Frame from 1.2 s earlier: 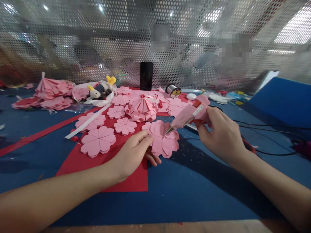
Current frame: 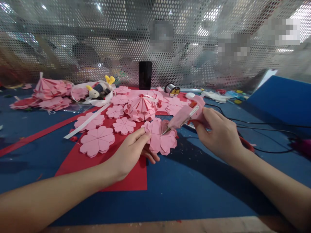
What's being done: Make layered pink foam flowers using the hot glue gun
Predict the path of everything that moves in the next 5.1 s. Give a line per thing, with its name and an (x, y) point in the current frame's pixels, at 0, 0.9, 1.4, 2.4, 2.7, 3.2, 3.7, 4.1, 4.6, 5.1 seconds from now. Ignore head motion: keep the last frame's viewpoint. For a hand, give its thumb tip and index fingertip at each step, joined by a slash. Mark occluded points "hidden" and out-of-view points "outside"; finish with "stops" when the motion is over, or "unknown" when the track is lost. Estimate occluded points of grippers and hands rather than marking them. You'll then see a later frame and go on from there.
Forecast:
pink hot glue gun: (190, 113) (191, 114) (190, 113) (190, 117) (190, 115) (192, 111) (199, 107) (198, 107) (199, 107) (195, 109)
left hand: (152, 133)/(151, 142) (149, 131)/(148, 139) (150, 130)/(148, 139) (153, 134)/(153, 141) (153, 134)/(153, 143) (153, 135)/(152, 146) (153, 135)/(153, 143) (153, 134)/(153, 140) (150, 133)/(149, 126) (146, 132)/(145, 122)
right hand: (197, 121)/(201, 125) (190, 122)/(203, 126) (196, 121)/(202, 127) (199, 122)/(204, 131) (190, 123)/(204, 130) (199, 120)/(200, 125) (197, 117)/(206, 121) (204, 118)/(206, 121) (200, 118)/(207, 121) (200, 119)/(202, 120)

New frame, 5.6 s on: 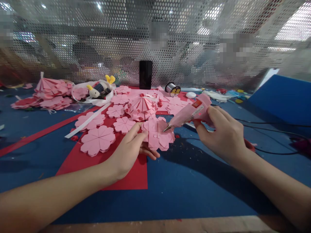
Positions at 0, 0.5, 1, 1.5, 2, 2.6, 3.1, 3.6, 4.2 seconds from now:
pink hot glue gun: (194, 111) (195, 110) (194, 110) (197, 107) (194, 112) (192, 115) (193, 115) (190, 118) (194, 120)
left hand: (147, 131)/(143, 122) (148, 131)/(148, 124) (152, 132)/(151, 130) (153, 134)/(153, 135) (151, 132)/(147, 125) (150, 132)/(146, 122) (155, 134)/(157, 133) (152, 135)/(155, 132) (152, 132)/(150, 126)
right hand: (197, 120)/(203, 123) (198, 120)/(203, 124) (198, 119)/(202, 124) (201, 117)/(207, 124) (196, 121)/(208, 129) (200, 121)/(207, 130) (199, 121)/(205, 129) (195, 124)/(205, 132) (199, 123)/(204, 126)

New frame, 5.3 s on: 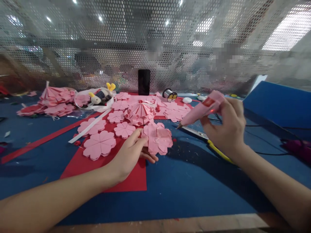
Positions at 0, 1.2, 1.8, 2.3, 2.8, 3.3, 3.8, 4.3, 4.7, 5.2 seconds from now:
pink hot glue gun: (204, 108) (202, 118) stops
layered pink foam flower with strip backing: (157, 138) (140, 114) (148, 119) (147, 119) (149, 121) (150, 123) (151, 125) (145, 158) (157, 170) (157, 170)
left hand: (148, 137)/(149, 134) (133, 121)/(130, 121) (138, 120)/(134, 119) (140, 123)/(137, 123) (141, 126)/(139, 124) (141, 127)/(138, 124) (143, 128)/(139, 125) (138, 152)/(135, 150) (146, 154)/(142, 153) (154, 144)/(163, 140)
right hand: (201, 115)/(206, 99) (160, 139)/(157, 136) (157, 133)/(159, 131) (156, 134)/(156, 134) (152, 139)/(156, 138) (157, 148)/(159, 151) (172, 165)/(172, 178) (183, 141)/(181, 156) (180, 134)/(178, 150) (175, 145)/(172, 159)

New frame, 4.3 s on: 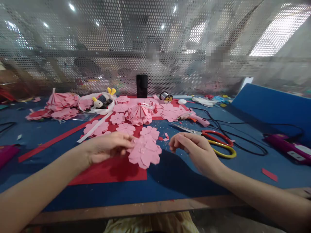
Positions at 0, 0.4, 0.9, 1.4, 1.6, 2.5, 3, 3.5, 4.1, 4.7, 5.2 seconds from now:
layered pink foam flower with strip backing: (145, 151) (156, 161) (156, 161) (155, 159) (155, 160) (159, 159) stops
left hand: (140, 147)/(137, 145) (146, 148)/(143, 149) (152, 141)/(161, 138) (144, 174)/(150, 144) (147, 175)/(150, 148) (160, 175)/(155, 149) (158, 170)/(155, 146) (150, 152)/(154, 145) (142, 150)/(155, 145) (145, 151)/(154, 148) (150, 151)/(155, 145)
right hand: (176, 135)/(174, 148) (173, 130)/(172, 143) (169, 139)/(167, 150) (169, 161)/(164, 168) (168, 162)/(163, 167) (171, 166)/(165, 169) (171, 168)/(164, 171) (171, 172)/(166, 172) (173, 175)/(170, 175) (171, 180)/(175, 182) (171, 184)/(178, 187)

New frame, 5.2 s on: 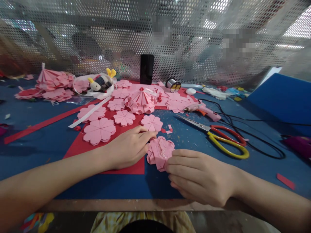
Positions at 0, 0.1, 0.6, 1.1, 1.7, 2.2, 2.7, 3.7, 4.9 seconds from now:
layered pink foam flower with strip backing: (160, 153) (161, 153) (163, 153) (163, 153) (161, 153) (162, 152) (164, 152) (166, 154) (158, 165)
large pink foam flower with heart petals: (177, 102) (177, 102) (177, 102) (177, 102) (177, 102) (177, 102) (177, 102) (177, 102) (183, 91)
left hand: (149, 144)/(157, 137) (150, 144)/(157, 137) (158, 162)/(158, 133) (164, 163)/(159, 132) (145, 143)/(156, 136) (145, 143)/(155, 136) (169, 166)/(158, 132) (170, 170)/(161, 137) (189, 216)/(198, 198)
right hand: (172, 184)/(179, 188) (172, 184)/(179, 188) (171, 193)/(177, 191) (172, 201)/(179, 198) (173, 198)/(191, 199) (176, 190)/(194, 194) (178, 199)/(191, 200) (190, 111)/(188, 115) (181, 85)/(178, 86)

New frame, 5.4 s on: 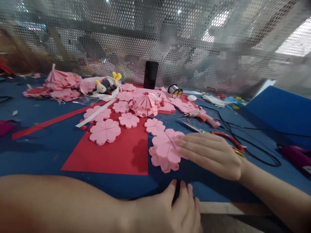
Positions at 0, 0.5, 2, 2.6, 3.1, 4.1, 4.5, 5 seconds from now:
large pink foam flower with heart petals: (168, 145) (166, 151) (163, 153) (164, 153) (164, 154) (166, 154) stops
left hand: (191, 224)/(198, 203) (189, 224)/(199, 204) (189, 217)/(195, 201) (188, 220)/(196, 203) (186, 214)/(195, 200) (187, 219)/(195, 201) (187, 214)/(195, 200) (189, 215)/(195, 199)
right hand: (192, 159)/(178, 156) (193, 165)/(175, 161) (187, 166)/(171, 161) (190, 169)/(172, 161) (188, 169)/(171, 162) (181, 168)/(171, 161) stops

